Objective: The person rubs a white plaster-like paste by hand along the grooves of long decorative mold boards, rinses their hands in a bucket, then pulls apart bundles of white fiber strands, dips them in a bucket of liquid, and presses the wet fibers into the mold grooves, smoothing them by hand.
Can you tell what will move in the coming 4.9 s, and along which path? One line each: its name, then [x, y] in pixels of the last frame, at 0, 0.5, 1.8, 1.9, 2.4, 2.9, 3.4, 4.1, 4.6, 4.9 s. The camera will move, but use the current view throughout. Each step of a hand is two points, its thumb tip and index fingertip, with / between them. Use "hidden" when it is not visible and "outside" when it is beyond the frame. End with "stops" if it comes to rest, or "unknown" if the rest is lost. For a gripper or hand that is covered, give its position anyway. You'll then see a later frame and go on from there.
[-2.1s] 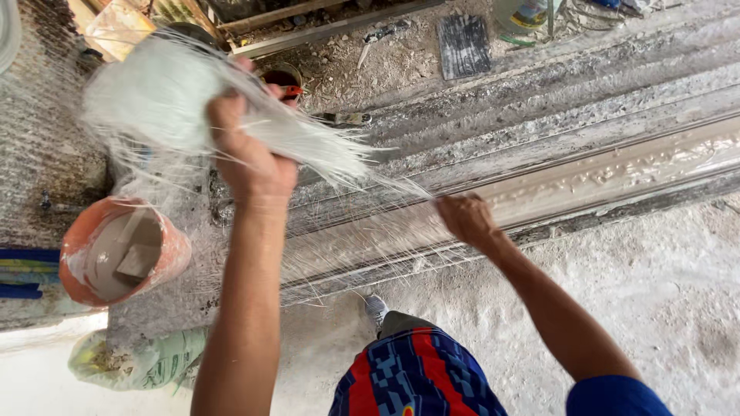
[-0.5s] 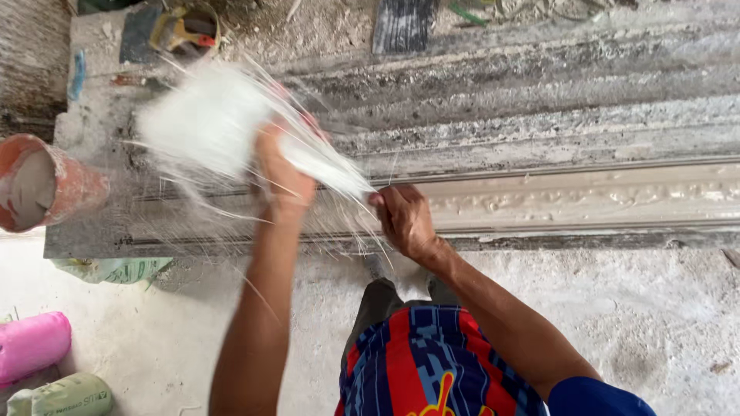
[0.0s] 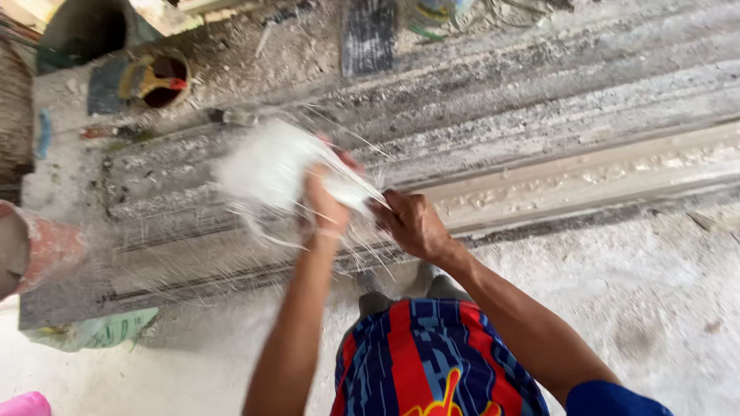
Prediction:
bundle of white fiber strands: [287, 171] [319, 170] [283, 95] [252, 86] [335, 80] [374, 80] [449, 92] [498, 56] [552, 85] [501, 64]
left hand: [315, 159]/[320, 136] [338, 150]/[344, 129] [335, 84]/[335, 60] [307, 75]/[307, 50] [394, 79]/[382, 53] [422, 77]/[424, 59] [502, 80]/[506, 73] [543, 47]/[524, 21] [601, 79]/[593, 61] [543, 57]/[535, 43]
right hand: [389, 209]/[392, 200] [404, 204]/[406, 193] [479, 187]/[480, 194] [507, 194]/[514, 200] [527, 181]/[527, 188] [532, 164]/[535, 175] [562, 151]/[557, 164] [614, 159]/[617, 166] [641, 135]/[634, 155] [669, 163]/[681, 170]

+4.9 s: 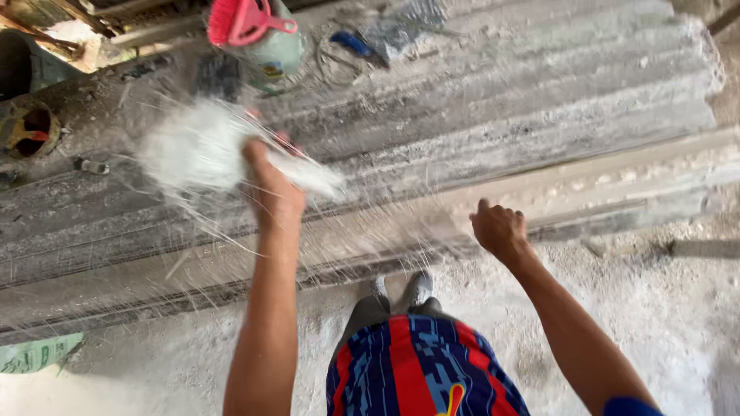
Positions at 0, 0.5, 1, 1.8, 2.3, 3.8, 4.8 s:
bundle of white fiber strands: [214, 150] [307, 146] [234, 170] [260, 180] [214, 206] [240, 200] [299, 157]
left hand: [250, 144]/[268, 126] [309, 160]/[322, 133] [271, 161]/[280, 155] [282, 176]/[291, 155] [234, 201]/[233, 186] [265, 198]/[260, 195] [331, 152]/[305, 144]
right hand: [467, 214]/[481, 219] [356, 155]/[356, 149] [287, 187]/[302, 200] [331, 205]/[346, 212] [292, 226]/[310, 234] [315, 226]/[329, 231] [380, 189]/[398, 197]

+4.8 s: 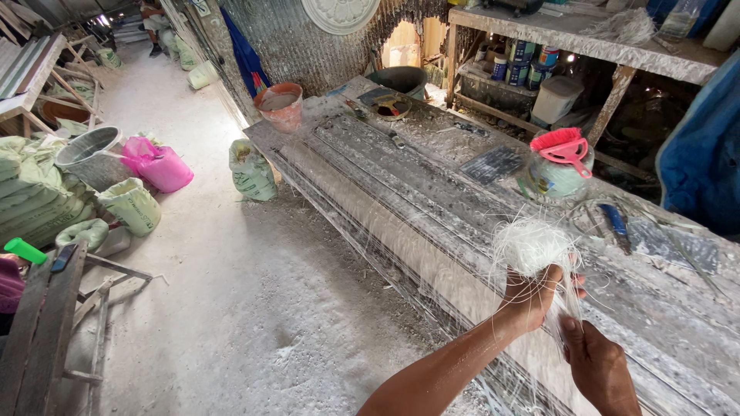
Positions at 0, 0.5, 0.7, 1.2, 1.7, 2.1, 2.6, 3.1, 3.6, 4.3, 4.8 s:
bundle of white fiber strands: [535, 251] [581, 247] [580, 248] [544, 199] [592, 232] [638, 299] [636, 303] [644, 288] [665, 289] outside outside
left hand: [562, 268]/[547, 249] [608, 267]/[598, 245] [607, 271]/[618, 257] [569, 220]/[593, 232] [621, 254]/[638, 254] [669, 315]/[687, 324] [679, 328]/[682, 336] [694, 312]/[707, 320] [721, 320]/[732, 327] outside outside
right hand: [566, 323]/[568, 345] [609, 333]/[605, 347] [612, 336]/[606, 342] [612, 411]/outside [644, 397]/[638, 405] [682, 415]/[667, 412] outside outside outside outside outside

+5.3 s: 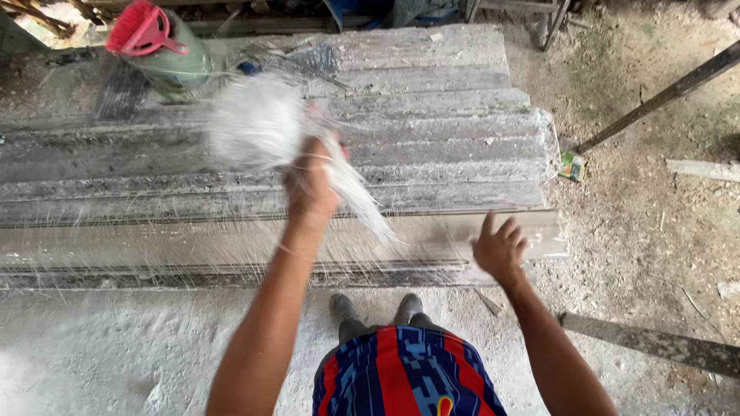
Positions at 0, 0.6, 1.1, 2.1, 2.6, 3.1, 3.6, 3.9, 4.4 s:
bundle of white fiber strands: [268, 125] [237, 90] [304, 98] [341, 124] [437, 134] [395, 122] [213, 110] [140, 249] [105, 400]
left hand: [327, 150]/[332, 138] [294, 86]/[310, 68] [343, 104]/[365, 91] [373, 129]/[394, 130] [460, 133]/[490, 142] [427, 123]/[448, 129] [266, 109]/[287, 96] [179, 237]/[199, 224] [117, 380]/[137, 363]
right hand: [469, 231]/[495, 205] [477, 234]/[481, 241] [483, 210]/[478, 225] [551, 232]/[552, 229] [529, 192]/[513, 192] [571, 207]/[573, 186] [467, 226]/[467, 227] [499, 247]/[522, 232] [228, 322]/[232, 300]

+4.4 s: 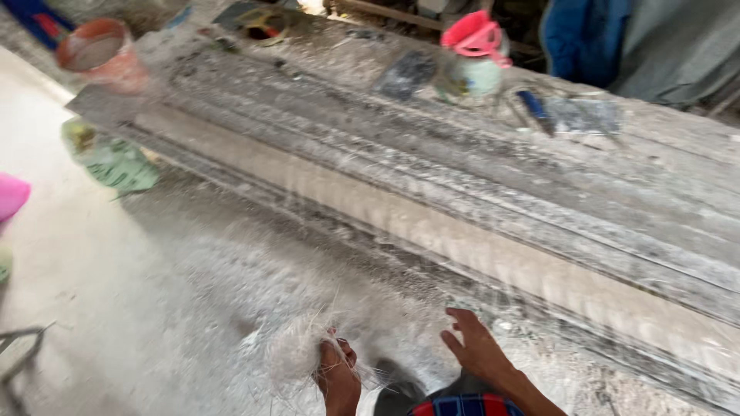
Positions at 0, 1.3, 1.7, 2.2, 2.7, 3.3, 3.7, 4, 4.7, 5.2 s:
bundle of white fiber strands: [306, 349] [77, 181] [45, 92] outside outside outside outside outside outside outside
left hand: [324, 336]/[336, 327] [86, 174]/[113, 171] [69, 98]/[80, 99] outside [114, 2]/[144, 20] outside outside outside outside outside
right hand: [446, 335]/[450, 314] [154, 204]/[162, 212] [89, 126]/[102, 136] [191, 104]/[195, 114] [114, 41]/[127, 39] [208, 131]/[221, 122] [130, 87]/[140, 71] [65, 120]/[83, 106] [35, 162]/[60, 161] outside

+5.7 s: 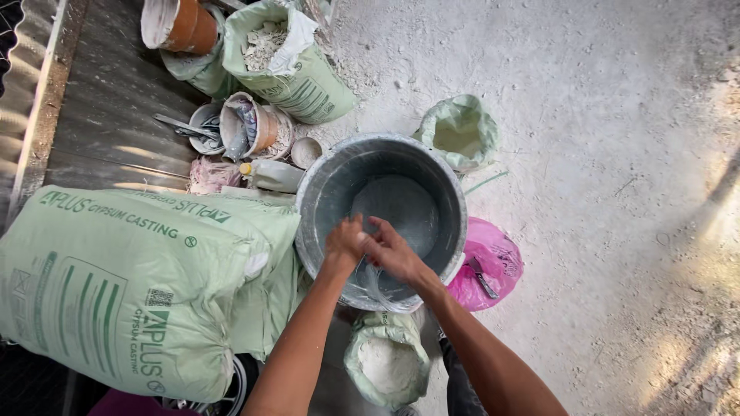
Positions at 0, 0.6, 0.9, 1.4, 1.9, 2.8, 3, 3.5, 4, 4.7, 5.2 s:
left hand: [366, 235]/[359, 215] [347, 185]/[347, 188] [289, 172]/[311, 175] [336, 258]/[338, 251] [414, 386]/[417, 374] outside outside outside outside outside outside
right hand: [366, 235]/[371, 221] [370, 225]/[365, 209] [396, 233]/[398, 209] [428, 314]/[441, 277] outside outside outside outside outside outside outside

